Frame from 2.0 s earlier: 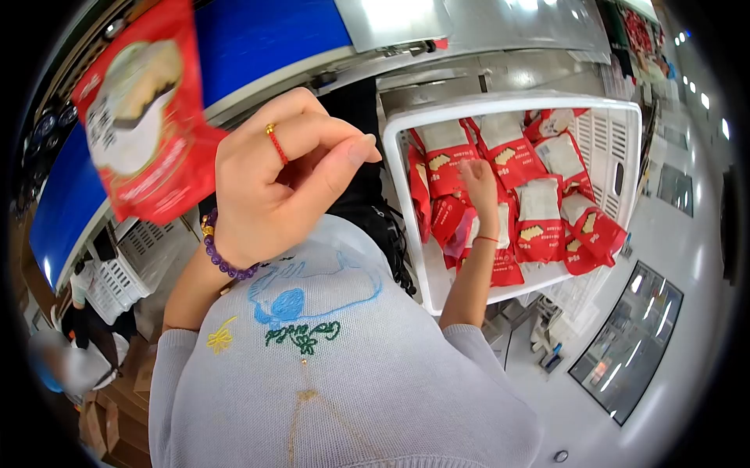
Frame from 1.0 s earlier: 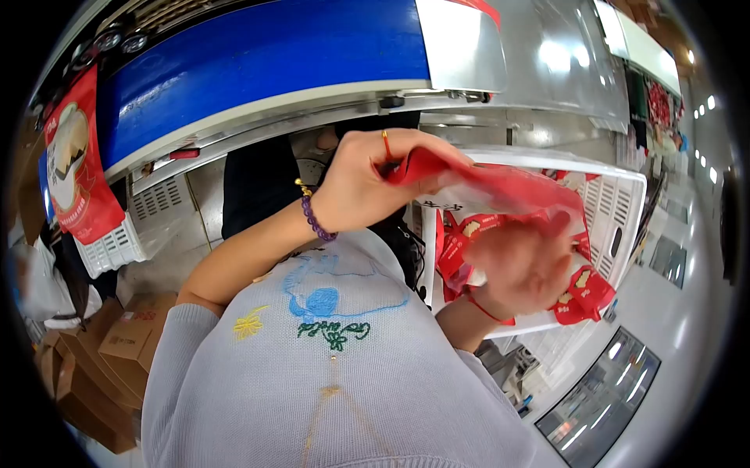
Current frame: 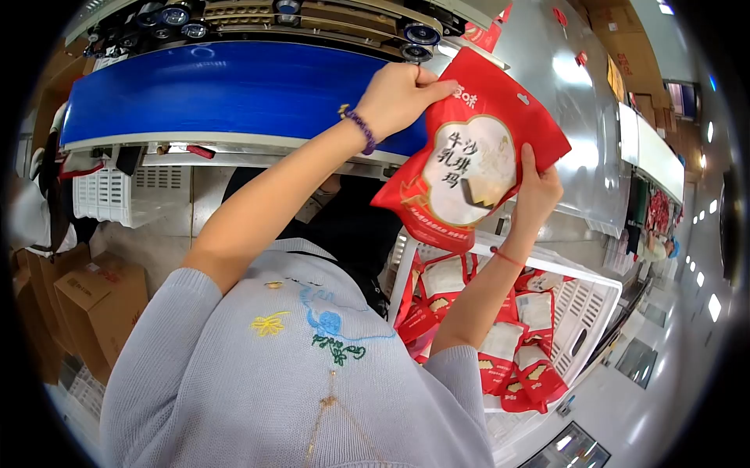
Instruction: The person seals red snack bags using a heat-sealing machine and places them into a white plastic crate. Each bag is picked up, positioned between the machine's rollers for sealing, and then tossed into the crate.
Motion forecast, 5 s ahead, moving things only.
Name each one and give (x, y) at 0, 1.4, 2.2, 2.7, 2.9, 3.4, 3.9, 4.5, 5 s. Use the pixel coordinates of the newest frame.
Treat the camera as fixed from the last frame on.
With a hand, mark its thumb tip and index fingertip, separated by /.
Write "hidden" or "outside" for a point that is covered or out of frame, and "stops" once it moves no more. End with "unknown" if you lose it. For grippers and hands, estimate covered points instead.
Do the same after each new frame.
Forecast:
red snack bag: (472, 154) (191, 104) (191, 104) (191, 104) (191, 104) hidden hidden hidden hidden
red snack bag: hidden (412, 285) (504, 264) (511, 231) (513, 228) (538, 206) (529, 183) (267, 161) (267, 161)
left hand: (451, 85)/(439, 92) (397, 232)/(409, 240) (482, 235)/(482, 213) (479, 210)/(480, 176) (489, 202)/(496, 181) (497, 129)/(488, 124) (482, 90)/(477, 99) (478, 181)/(480, 182) (501, 275)/(504, 282)
right hand: (527, 145)/(529, 144) (403, 306)/(416, 292) (518, 302)/(522, 262) (496, 241)/(517, 226) (512, 241)/(518, 227) (551, 200)/(552, 193) (546, 142)/(555, 160) (551, 204)/(535, 197) (459, 307)/(455, 316)

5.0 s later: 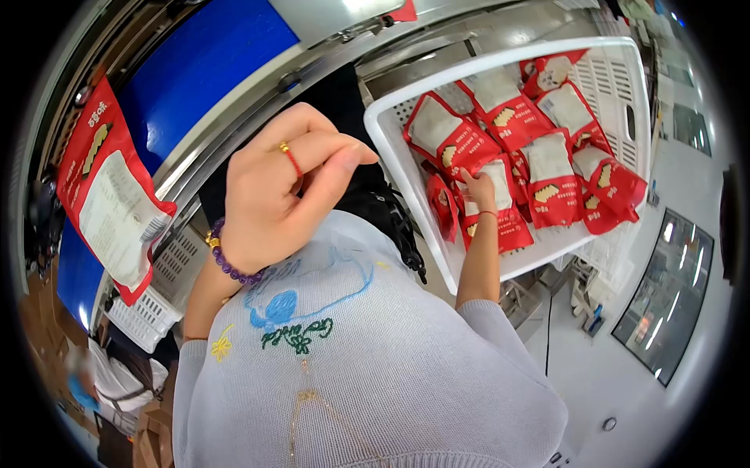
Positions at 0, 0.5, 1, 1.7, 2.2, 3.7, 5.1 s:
red snack bag: (495, 208) (435, 149) (276, 157) (255, 22) outside (90, 224) (90, 224)
red snack bag: (449, 136) (449, 136) (449, 136) (449, 136) (449, 136) (474, 143) (304, 2)
left hand: (339, 150)/(363, 153) (410, 197)/(421, 107) (277, 166)/(259, 95) (230, 8)/(243, 23) outside (340, 130)/(351, 97) outside
right hand: (463, 166)/(468, 176) (430, 158)/(416, 112) (392, 142)/(421, 59) outside outside (514, 108)/(505, 112) outside

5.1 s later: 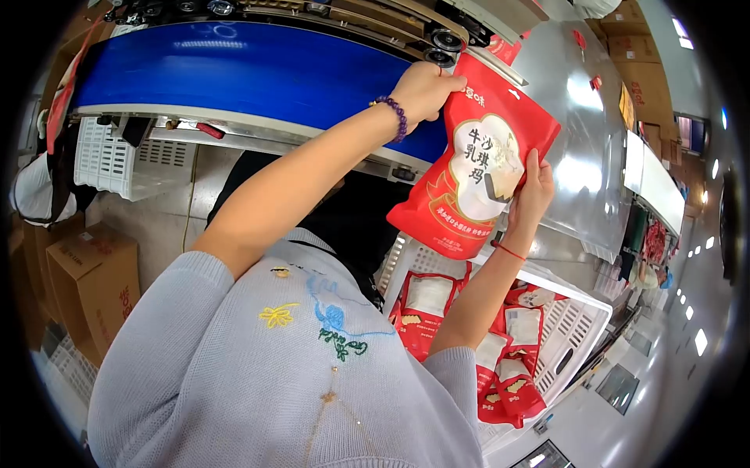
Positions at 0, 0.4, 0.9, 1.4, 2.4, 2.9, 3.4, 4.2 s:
red snack bag: (477, 161) (437, 136) (267, 100) (267, 100) (267, 100) (267, 100) hidden hidden
red snack bag: hidden hidden hidden (387, 319) (498, 236) (510, 197) (501, 177) (475, 195)
left hand: (466, 78)/(464, 92) (413, 39)/(405, 56) (292, 87)/(299, 109) (424, 249)/(414, 251) (493, 217)/(488, 203) (505, 138)/(495, 148) (478, 97)/(471, 112) (464, 294)/(454, 302)
right hand: (536, 149)/(528, 151) (511, 114)/(509, 121) (486, 118)/(470, 116) (389, 313)/(394, 318) (499, 247)/(509, 241) (551, 184)/(548, 182) (545, 152)/(551, 163) (526, 284)/(520, 276)

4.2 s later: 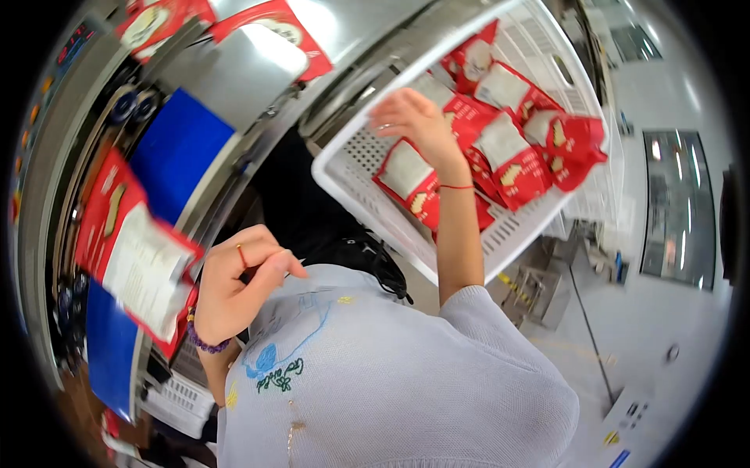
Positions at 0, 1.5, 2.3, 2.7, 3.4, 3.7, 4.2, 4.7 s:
red snack bag: (567, 143) (309, 117) (241, 92) (216, 121) (139, 256) stops
red snack bag: (507, 160) (507, 160) (507, 160) (507, 160) (507, 160) (486, 174) (371, 254) (169, 207)
left hand: (284, 257)/(295, 267) (215, 210)/(211, 186) (153, 96)/(159, 105) (125, 123)/(141, 124) (247, 232)/(264, 235) (285, 220)/(300, 224) (358, 262)/(346, 191) (200, 239)/(182, 201)
right hand: (395, 97)/(385, 98) (302, 134)/(299, 115) (254, 12)/outside (225, 20)/(245, 9) (473, 131)/(485, 124) (503, 191)/(516, 188) (457, 176)/(479, 155) (287, 186)/(283, 103)

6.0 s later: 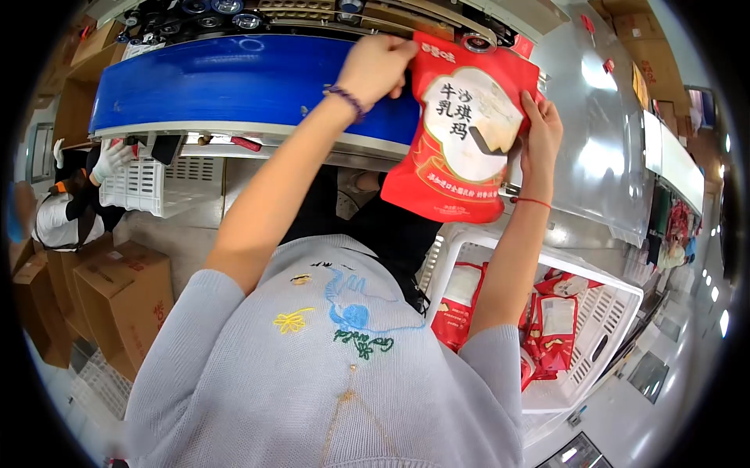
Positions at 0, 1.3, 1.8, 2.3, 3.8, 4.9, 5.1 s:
red snack bag: (463, 126) (255, 97) (255, 97) (255, 97) hidden hidden hidden
red snack bag: hidden (553, 292) (523, 229) (523, 170) (455, 218) stops
red snack bag: (528, 374) (528, 374) (528, 374) (528, 374) (533, 367) (505, 216) (494, 208)
left hand: (416, 45)/(416, 55) (479, 295)/(531, 255) (476, 219)/(486, 176) (502, 117)/(493, 118) (503, 282)/(501, 290) (476, 232)/(488, 201) (471, 218)/(481, 188)
right hand: (529, 92)/(541, 113) (539, 304)/(551, 288) (537, 274)/(606, 255) (574, 178)/(561, 165) (545, 366)/(553, 383) (503, 253)/(516, 213) (491, 227)/(505, 217)

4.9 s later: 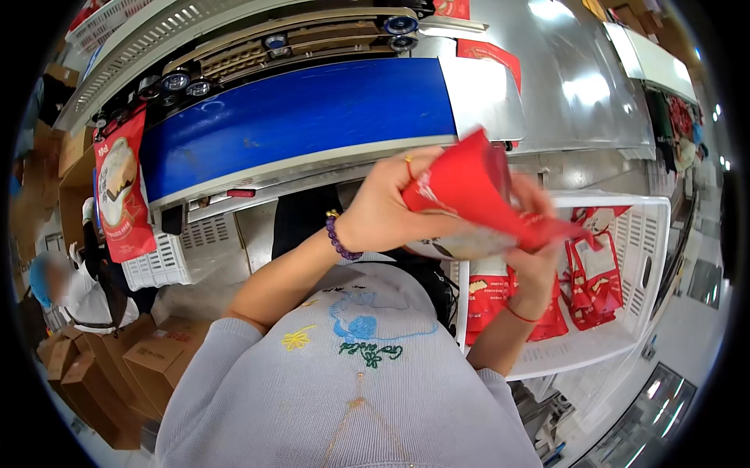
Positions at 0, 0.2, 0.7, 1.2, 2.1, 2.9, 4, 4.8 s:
red snack bag: (486, 201) (473, 185) (494, 127) (438, 118) (367, 196) (367, 196) hidden hidden
red snack bag: (546, 284) (546, 284) (546, 284) (539, 272) (532, 257) (581, 236) (520, 133) (481, 129)
left hand: (461, 227)/(467, 175) (450, 208)/(455, 158) (453, 66)/(450, 75) (370, 48)/(375, 60) (453, 232)/(468, 234) (523, 244)/(533, 218) (502, 97)/(491, 104) (441, 106)/(442, 101)
right hand: (510, 248)/(520, 177) (494, 203)/(510, 183) (545, 89)/(532, 98) (483, 49)/(475, 59) (519, 278)/(516, 282) (554, 259)/(534, 252) (557, 114)/(550, 119) (507, 85)/(504, 89)

